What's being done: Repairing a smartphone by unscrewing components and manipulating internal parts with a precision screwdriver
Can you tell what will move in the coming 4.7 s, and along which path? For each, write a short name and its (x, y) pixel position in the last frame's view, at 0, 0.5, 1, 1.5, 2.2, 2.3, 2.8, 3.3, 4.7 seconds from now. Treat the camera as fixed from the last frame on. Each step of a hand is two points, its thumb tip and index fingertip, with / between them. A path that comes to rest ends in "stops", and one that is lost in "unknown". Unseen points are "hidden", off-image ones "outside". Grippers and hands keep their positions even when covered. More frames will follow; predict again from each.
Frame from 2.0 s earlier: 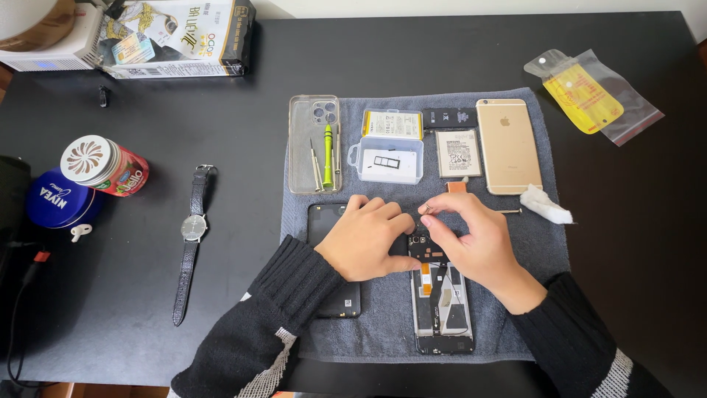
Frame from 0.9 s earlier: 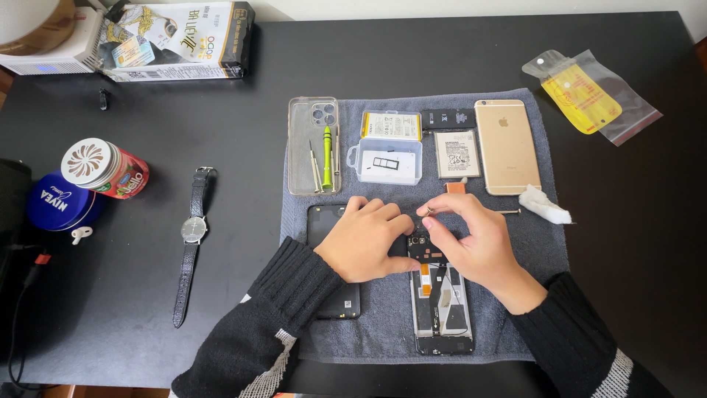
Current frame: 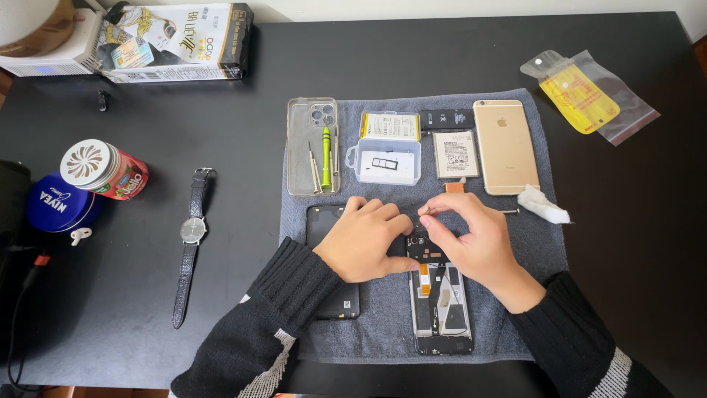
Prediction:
silver precision screwdriver: (424, 218) (426, 218) (424, 218) (424, 218) (430, 213) (433, 210) (445, 202) (448, 208) (457, 206)
left hand: (413, 268)/(403, 235) (413, 268)/(403, 235) (413, 267)/(403, 234) (413, 267)/(403, 234) (413, 268)/(404, 235) (414, 268)/(403, 235) (409, 231)/(401, 228) (388, 163)/(386, 165) (418, 264)/(419, 237)
right hand: (427, 217)/(429, 204) (429, 214)/(428, 203) (429, 215)/(429, 205) (428, 216)/(430, 205) (435, 208)/(440, 196) (435, 207)/(442, 192) (450, 200)/(459, 185) (455, 199)/(467, 184) (463, 195)/(479, 172)

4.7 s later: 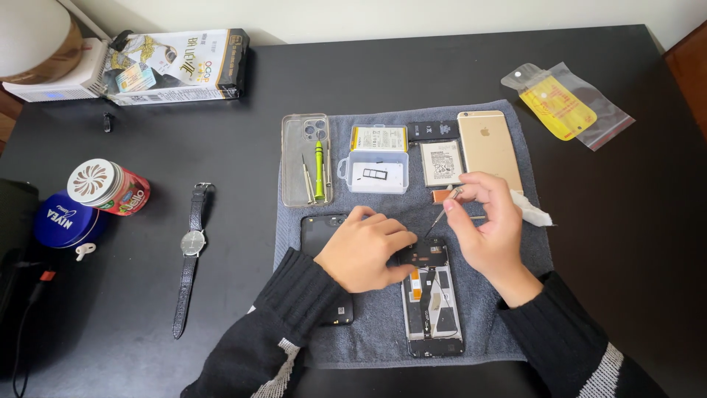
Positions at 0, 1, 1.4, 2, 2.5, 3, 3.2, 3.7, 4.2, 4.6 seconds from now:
black motherboard cover plate: (423, 252) (385, 169) (376, 173) stops
left hand: (409, 269)/(410, 243) (374, 180)/(376, 165) (369, 188)/(371, 177) (390, 253)/(390, 246) (401, 250)/(393, 247) (402, 247)/(389, 252) (401, 246)/(389, 251) (403, 241)/(391, 254) (402, 240)/(391, 255) (404, 246)/(391, 251)
right hand: (448, 201)/(462, 178) (447, 204)/(456, 182) (454, 200)/(460, 176) (461, 225)/(464, 225) (440, 234)/(442, 241) (437, 238)/(439, 243) (438, 238)/(439, 243) (439, 238)/(434, 239) stops

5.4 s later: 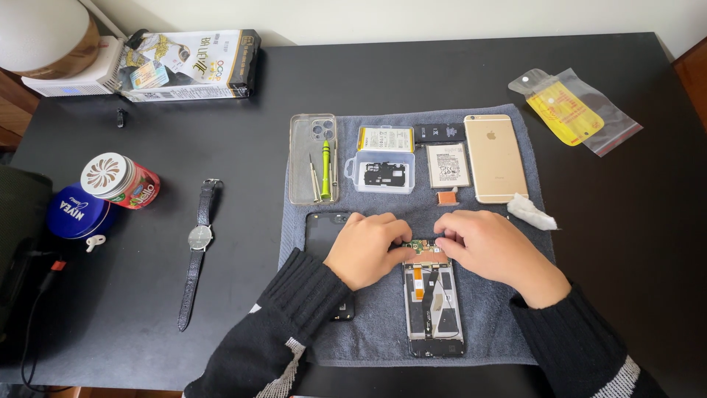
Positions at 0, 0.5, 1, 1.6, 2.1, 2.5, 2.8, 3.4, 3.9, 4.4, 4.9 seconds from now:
black phone back cover: (329, 265) (329, 265) (329, 265) (329, 265) (324, 263) (332, 268) (346, 271) (347, 270) (337, 271) stops
rear camera module: (407, 244) hidden hidden hidden (375, 220) stops
left hand: (411, 254)/(407, 242) (413, 250)/(407, 247) (395, 227)/(386, 232) (377, 223)/(372, 222) (330, 236)/(325, 209) (310, 242)/(308, 231) (346, 226)/(335, 219) (378, 231)/(376, 212) (361, 254)/(361, 213) (395, 275)/(391, 267) (389, 275)/(404, 266)
right hand: (445, 242)/(444, 242) (446, 241)/(446, 243) (444, 242)/(449, 244) (444, 241)/(447, 244) (443, 249)/(448, 243) (446, 246)/(456, 249) (451, 260)/(454, 251) (450, 265)/(445, 242) (467, 241)/(467, 244) (430, 245)/(426, 241) (428, 247)/(424, 249)

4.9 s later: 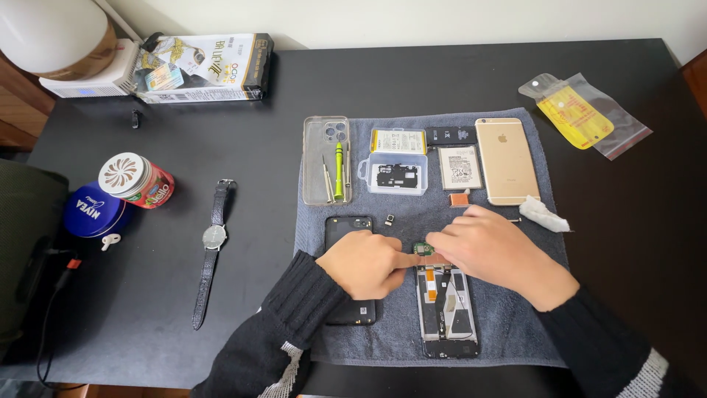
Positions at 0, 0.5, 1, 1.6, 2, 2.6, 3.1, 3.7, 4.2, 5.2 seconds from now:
tiny front camera module: hidden hidden hidden hidden hidden hidden hidden (436, 245) (430, 227) (396, 218)
left hand: (401, 274)/(416, 265) (405, 273)/(407, 270) (405, 272)/(417, 265) (405, 273)/(419, 265) (405, 272)/(419, 264) (404, 274)/(407, 271) (404, 273)/(398, 274) (405, 272)/(400, 274) (401, 273)/(401, 272) (384, 225)/(379, 219)
right hand: (438, 247)/(434, 249) (439, 248)/(436, 249) (438, 247)/(439, 250) (438, 249)/(444, 254) (436, 247)/(448, 256) (440, 238)/(453, 250) (444, 249)/(452, 254) (443, 247)/(453, 253) (431, 226)/(434, 232) (408, 221)/(396, 199)

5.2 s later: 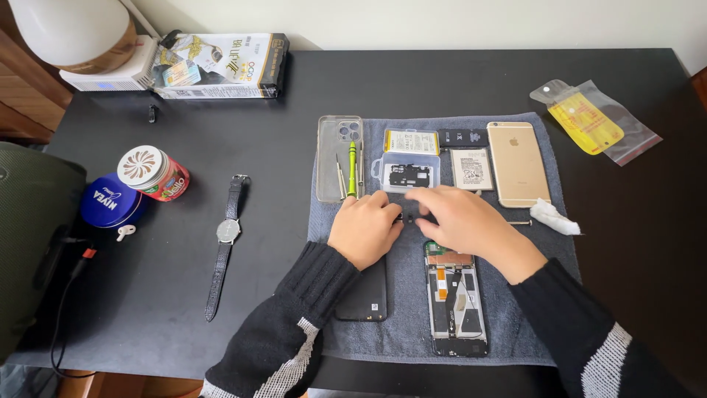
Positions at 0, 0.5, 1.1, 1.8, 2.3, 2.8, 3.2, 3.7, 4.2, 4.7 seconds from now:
left hand: (396, 225)/(391, 219) (393, 228)/(394, 215) (413, 239)/(401, 235) (432, 272)/(421, 265) (431, 270)/(425, 264) (431, 270)/(426, 263) (432, 270)/(429, 264) (431, 270)/(430, 264) (431, 271)/(426, 265) (442, 271)/(441, 268)
right hand: (421, 221)/(410, 199) (413, 222)/(425, 224) (478, 247)/(472, 238) (464, 270)/(457, 269) (466, 270)/(462, 276) (467, 272)/(466, 277) (465, 273)/(472, 279) (466, 274)/(473, 279) (476, 268)/(488, 275) (470, 258)/(478, 263)

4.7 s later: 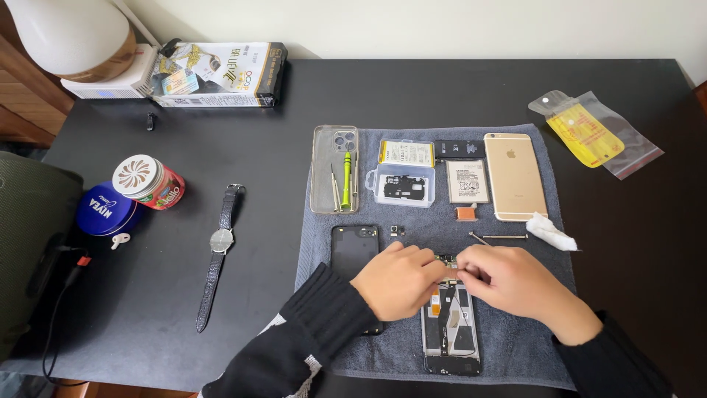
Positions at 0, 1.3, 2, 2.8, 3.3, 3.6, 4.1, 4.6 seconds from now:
left hand: (436, 285)/(435, 282) (434, 298)/(440, 275) (447, 312)/(455, 281) (452, 310)/(450, 277) (450, 312)/(452, 276) (449, 313)/(453, 285) (379, 281)/(376, 259) (430, 296)/(450, 270)
right hand: (464, 272)/(472, 277) (463, 273)/(473, 280) (468, 276)/(463, 271) (469, 275)/(458, 270) (468, 274)/(459, 270) (466, 276)/(458, 273) (465, 275)/(459, 271) (462, 279)/(454, 287)

